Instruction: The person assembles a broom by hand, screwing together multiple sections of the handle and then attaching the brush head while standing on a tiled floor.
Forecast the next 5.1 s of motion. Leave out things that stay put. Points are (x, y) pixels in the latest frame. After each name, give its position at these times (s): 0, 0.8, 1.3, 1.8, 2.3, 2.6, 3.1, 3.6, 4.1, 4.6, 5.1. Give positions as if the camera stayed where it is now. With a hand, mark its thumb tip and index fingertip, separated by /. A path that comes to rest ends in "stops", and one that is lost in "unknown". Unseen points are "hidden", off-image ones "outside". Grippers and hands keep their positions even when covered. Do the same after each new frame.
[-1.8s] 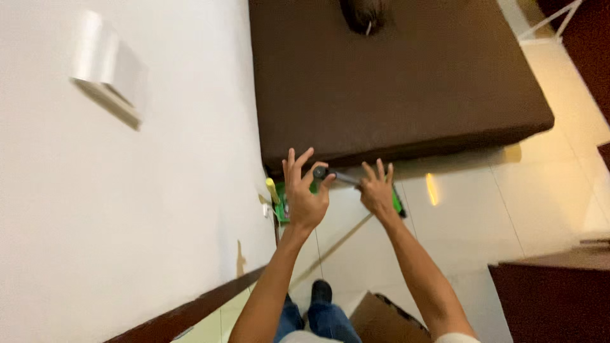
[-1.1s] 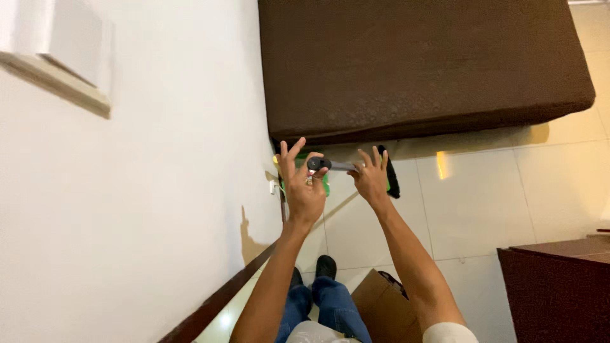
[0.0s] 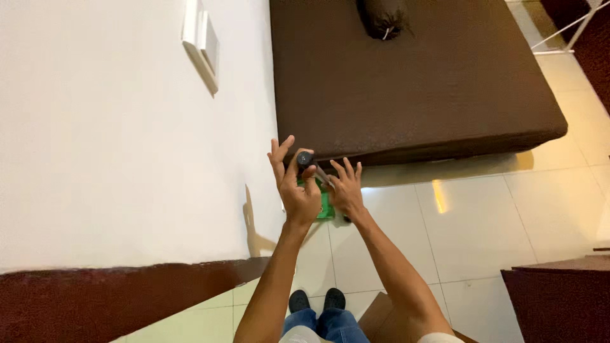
green broom with grey handle: (327, 180) (372, 179) (338, 180) (309, 189) (329, 188) (350, 190) (346, 183) (319, 182) (316, 195) (361, 199) (362, 190)
left hand: (306, 169)/(314, 156) (350, 170)/(349, 162) (326, 168)/(326, 161) (296, 188)/(305, 175) (307, 184)/(312, 174) (328, 186)/(327, 178) (321, 180)/(322, 171) (299, 178)/(300, 171) (301, 197)/(306, 187) (338, 198)/(342, 190) (346, 191)/(345, 183)
right hand: (325, 186)/(327, 181) (365, 188)/(370, 182) (333, 189)/(336, 184) (309, 189)/(308, 182) (331, 191)/(332, 185) (347, 194)/(352, 189) (342, 191)/(346, 185) (318, 189)/(319, 183) (318, 196)/(317, 190) (357, 200)/(361, 194) (357, 196)/(360, 189)

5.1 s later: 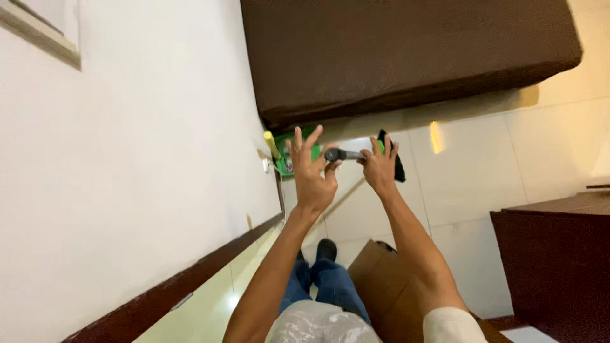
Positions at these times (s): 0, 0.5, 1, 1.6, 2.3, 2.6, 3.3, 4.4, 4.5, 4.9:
green broom with grey handle: (361, 156) (329, 147) (312, 148) (343, 149) (361, 131) (366, 119) (377, 107) (332, 129) (325, 132) (303, 129)
left hand: (339, 160)/(339, 151) (312, 146)/(315, 140) (291, 151)/(302, 141) (321, 150)/(330, 136) (369, 118)/(378, 108) (380, 96)/(391, 87) (388, 80)/(388, 72) (320, 120)/(318, 112) (313, 120)/(310, 111) (298, 114)/(293, 106)
right hand: (359, 160)/(362, 153) (328, 151)/(332, 145) (317, 151)/(316, 143) (342, 154)/(347, 149) (354, 142)/(357, 136) (357, 132)/(360, 121) (368, 122)/(371, 113) (331, 143)/(335, 135) (324, 143)/(326, 136) (310, 138)/(308, 133)

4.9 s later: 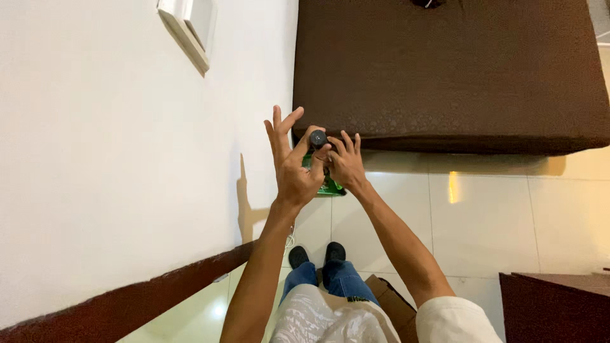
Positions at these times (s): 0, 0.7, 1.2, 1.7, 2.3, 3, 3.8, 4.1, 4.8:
green broom with grey handle: (326, 154) (381, 168) (351, 164) (323, 160) (351, 166) (398, 176) (333, 179) (324, 177) (382, 183)
left hand: (329, 145)/(325, 136) (368, 164)/(364, 155) (337, 164)/(347, 154) (312, 147)/(315, 139) (329, 160)/(335, 150) (373, 185)/(369, 173) (325, 181)/(328, 167) (314, 179)/(318, 167) (374, 181)/(374, 172)
right hand: (329, 162)/(328, 156) (373, 173)/(378, 167) (344, 172)/(347, 165) (323, 166)/(322, 160) (348, 170)/(350, 165) (393, 180)/(397, 172) (332, 178)/(332, 172) (325, 179)/(325, 173) (376, 186)/(380, 180)

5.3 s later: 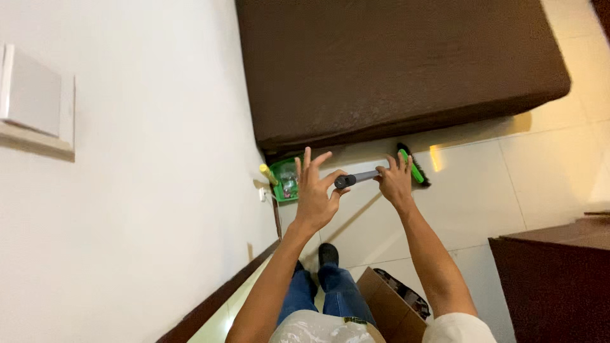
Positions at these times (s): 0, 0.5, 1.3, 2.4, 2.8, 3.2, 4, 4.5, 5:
green broom with grey handle: (376, 174) (330, 172) (286, 196) (395, 175) (389, 174) (351, 175) (274, 197) (343, 198) (446, 211)
left hand: (348, 188)/(346, 179) (299, 183)/(300, 174) (258, 215)/(266, 200) (372, 183)/(378, 174) (366, 182)/(376, 173) (333, 174)/(340, 166) (252, 201)/(251, 191) (331, 200)/(326, 191) (442, 210)/(442, 198)
right hand: (375, 179)/(377, 171) (331, 179)/(334, 170) (291, 195)/(291, 185) (388, 179)/(392, 174) (382, 181)/(386, 172) (345, 183)/(349, 173) (280, 197)/(283, 191) (338, 199)/(344, 193) (429, 215)/(434, 210)

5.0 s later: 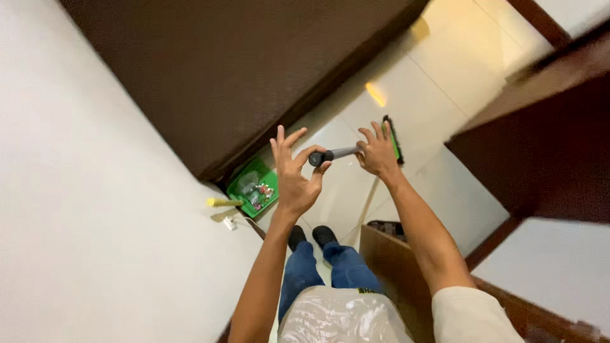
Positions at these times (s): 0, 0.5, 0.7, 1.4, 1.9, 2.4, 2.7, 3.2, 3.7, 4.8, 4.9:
green broom with grey handle: (356, 150) (432, 145) (433, 153) (360, 162) (290, 186) (241, 215) (214, 224) (195, 237) (242, 203) (322, 124) (314, 126)
left hand: (330, 163)/(324, 153) (412, 150)/(410, 136) (418, 158)/(421, 144) (322, 159)/(331, 146) (241, 196)/(252, 180) (183, 244)/(177, 235) (156, 264)/(148, 256) (134, 290)/(124, 282) (204, 242)/(190, 232) (293, 157)/(289, 145) (280, 162)/(274, 151)
right hand: (358, 154)/(359, 146) (425, 155)/(426, 147) (425, 162)/(425, 155) (352, 169)/(357, 163) (290, 185)/(295, 175) (251, 206)/(252, 195) (234, 212)/(229, 202) (222, 218)/(216, 209) (263, 190)/(259, 182) (331, 128)/(330, 117) (321, 131)/(321, 119)

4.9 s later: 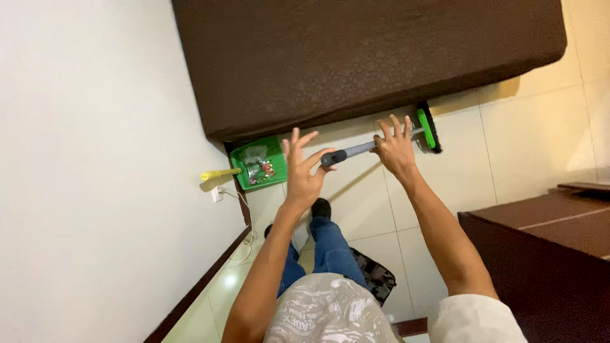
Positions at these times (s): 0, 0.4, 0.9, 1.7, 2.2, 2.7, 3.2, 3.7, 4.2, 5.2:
green broom with grey handle: (374, 146) (335, 161) (290, 183) (236, 219) (280, 198) (371, 157) (361, 156) (305, 176) (260, 196) (249, 222)
left hand: (335, 165)/(336, 153) (290, 180)/(289, 170) (247, 208)/(249, 201) (181, 248)/(187, 231) (234, 211)/(236, 202) (329, 177)/(330, 166) (318, 175)/(320, 163) (252, 198)/(257, 188) (209, 222)/(204, 214) (194, 249)/(194, 241)
right hand: (371, 152)/(376, 142) (337, 166)/(340, 157) (297, 183)/(299, 174) (253, 203)/(253, 195) (290, 190)/(296, 184) (372, 158)/(375, 149) (361, 160)/(363, 151) (310, 178)/(313, 169) (271, 191)/(275, 182) (261, 205)/(268, 197)

